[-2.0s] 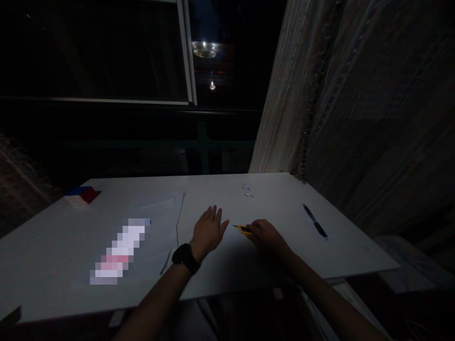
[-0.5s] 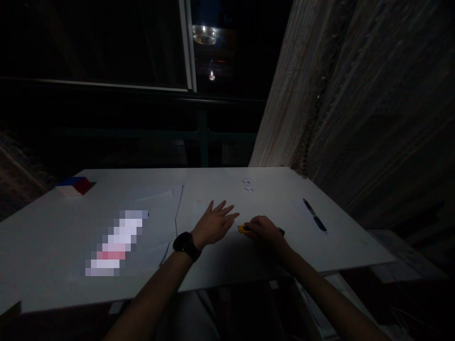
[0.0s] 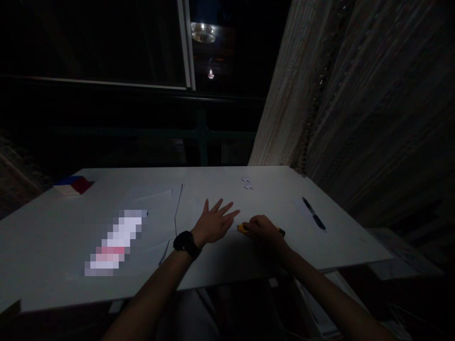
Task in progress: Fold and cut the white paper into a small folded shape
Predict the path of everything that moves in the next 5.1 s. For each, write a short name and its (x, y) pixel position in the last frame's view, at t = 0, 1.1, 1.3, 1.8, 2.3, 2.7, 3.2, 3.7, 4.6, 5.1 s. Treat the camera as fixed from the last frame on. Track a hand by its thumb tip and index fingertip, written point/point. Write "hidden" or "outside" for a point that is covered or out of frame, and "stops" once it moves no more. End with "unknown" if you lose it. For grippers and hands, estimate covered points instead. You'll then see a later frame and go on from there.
yellow utility knife: (252, 229) (259, 234) (258, 234) (254, 233) (250, 234) (249, 233) (250, 234) (245, 236) (240, 236) (248, 234)
right hand: (247, 231)/(243, 224) (254, 235)/(249, 231) (254, 236)/(247, 229) (245, 233)/(241, 228) (239, 234)/(241, 229) (242, 235)/(242, 229) (251, 238)/(248, 232) (244, 238)/(245, 238) (239, 241)/(239, 239) (249, 238)/(245, 232)

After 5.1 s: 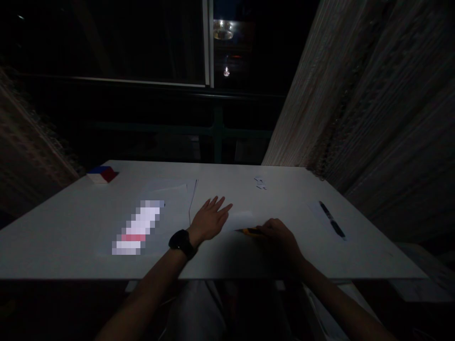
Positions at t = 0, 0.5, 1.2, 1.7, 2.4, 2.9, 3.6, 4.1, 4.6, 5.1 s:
yellow utility knife: (259, 233) (252, 234) (253, 235) (251, 235) (262, 241) (276, 225) (269, 218) (262, 218) (256, 226) (255, 226)
folded white paper: (231, 220) (231, 220) (230, 221) (230, 220) (230, 220) (234, 216) (229, 200) (229, 210) (230, 214) (230, 219)
right hand: (260, 237)/(256, 230) (252, 240)/(249, 231) (250, 237)/(248, 235) (252, 234)/(252, 236) (269, 239)/(263, 236) (283, 230)/(279, 222) (271, 223)/(270, 218) (260, 221)/(261, 217) (254, 228)/(254, 224) (256, 231)/(254, 223)

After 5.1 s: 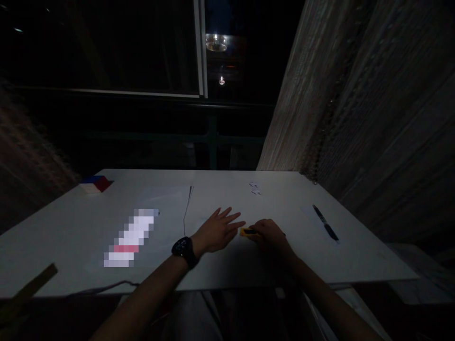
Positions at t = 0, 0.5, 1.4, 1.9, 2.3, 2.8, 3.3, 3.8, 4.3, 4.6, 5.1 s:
yellow utility knife: (250, 232) (254, 233) (259, 235) (263, 237) (264, 237) (265, 244) (310, 216) (286, 224) (238, 218) (235, 218) (249, 218)
folded white paper: (225, 225) (226, 225) (226, 226) (226, 225) (226, 225) (226, 224) (222, 222) (226, 224) (219, 213) (216, 213) (214, 212)
left hand: (236, 231)/(246, 223) (238, 223)/(242, 212) (235, 225)/(243, 214) unknown
right hand: (252, 237)/(250, 229) (259, 237)/(254, 230) (256, 238)/(250, 231) (258, 239)/(254, 234) (260, 240)/(254, 233) (265, 247)/(258, 240) (309, 217)/(315, 220) (275, 207)/(274, 218) (233, 231)/(237, 221) (232, 235)/(234, 221) (244, 233)/(247, 221)

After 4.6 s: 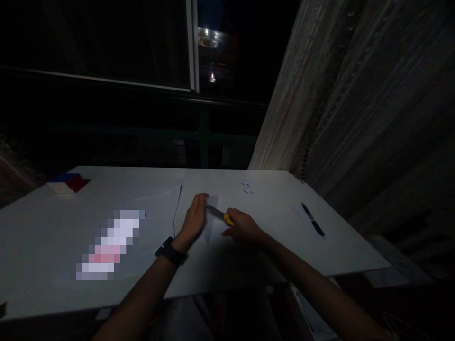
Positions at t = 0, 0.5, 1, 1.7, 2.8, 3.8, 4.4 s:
yellow utility knife: (228, 219) (242, 218) (270, 212) (304, 204) (306, 218) stops
folded white paper: (209, 213) (207, 213) (210, 212) (210, 211) (221, 215) (218, 211) (222, 207)
left hand: (203, 198)/(209, 197) (200, 207)/(200, 197) (204, 212)/(209, 202) (203, 212)/(207, 202) (209, 199)/(211, 200) (213, 201)/(217, 205) (212, 201)/(213, 207)
right hand: (225, 236)/(227, 221) (237, 233)/(240, 221) unknown

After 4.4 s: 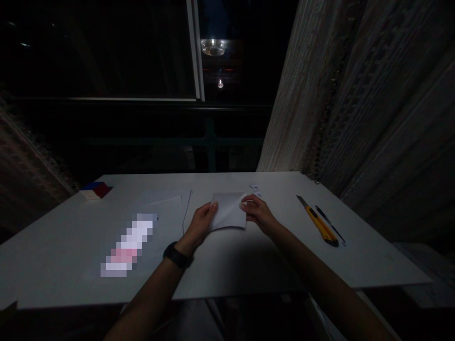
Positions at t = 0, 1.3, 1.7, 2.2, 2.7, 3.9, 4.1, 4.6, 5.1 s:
folded white paper: (229, 210) (233, 203) (227, 195) (221, 195) (224, 190) (222, 201) (226, 200) (227, 195) (238, 210)
left hand: (218, 205)/(220, 210) (211, 199)/(213, 207) (204, 197)/(209, 198) (228, 213)/(225, 223) (226, 209)/(228, 222) (223, 217)/(221, 227) (225, 219)/(221, 227) (228, 216)/(222, 207) (228, 215)/(225, 220)
right hand: (243, 206)/(244, 202) (252, 200)/(254, 192) (232, 215)/(234, 204) (230, 216)/(232, 220) (230, 215)/(235, 221) (247, 210)/(245, 187) (246, 210)/(237, 195) (249, 205)/(244, 200) (247, 206)/(246, 203)

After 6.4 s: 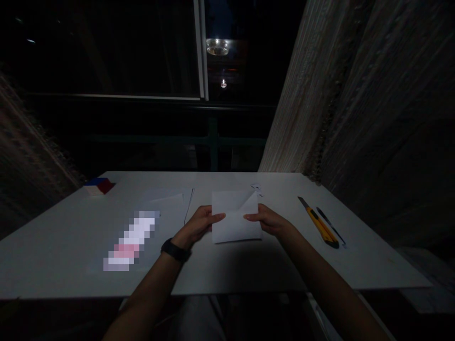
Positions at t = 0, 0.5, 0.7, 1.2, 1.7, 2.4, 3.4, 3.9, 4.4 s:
folded white paper: (236, 217) (236, 223) (236, 221) (230, 209) (228, 207) (233, 204) (216, 206) (223, 216) (225, 218)
left hand: (226, 216)/(227, 215) (225, 219)/(228, 214) (222, 213)/(223, 205) (214, 200)/(219, 202) (220, 205)/(224, 205) (234, 222)/(234, 203) (212, 199)/(207, 210) (223, 203)/(219, 212) (226, 207)/(221, 199)
right hand: (248, 220)/(239, 209) (246, 221)/(238, 210) (245, 215)/(241, 211) (240, 215)/(235, 206) (238, 215)/(234, 203) (240, 206)/(239, 200) (236, 224)/(231, 197) (233, 213)/(232, 215) (236, 206)/(241, 190)

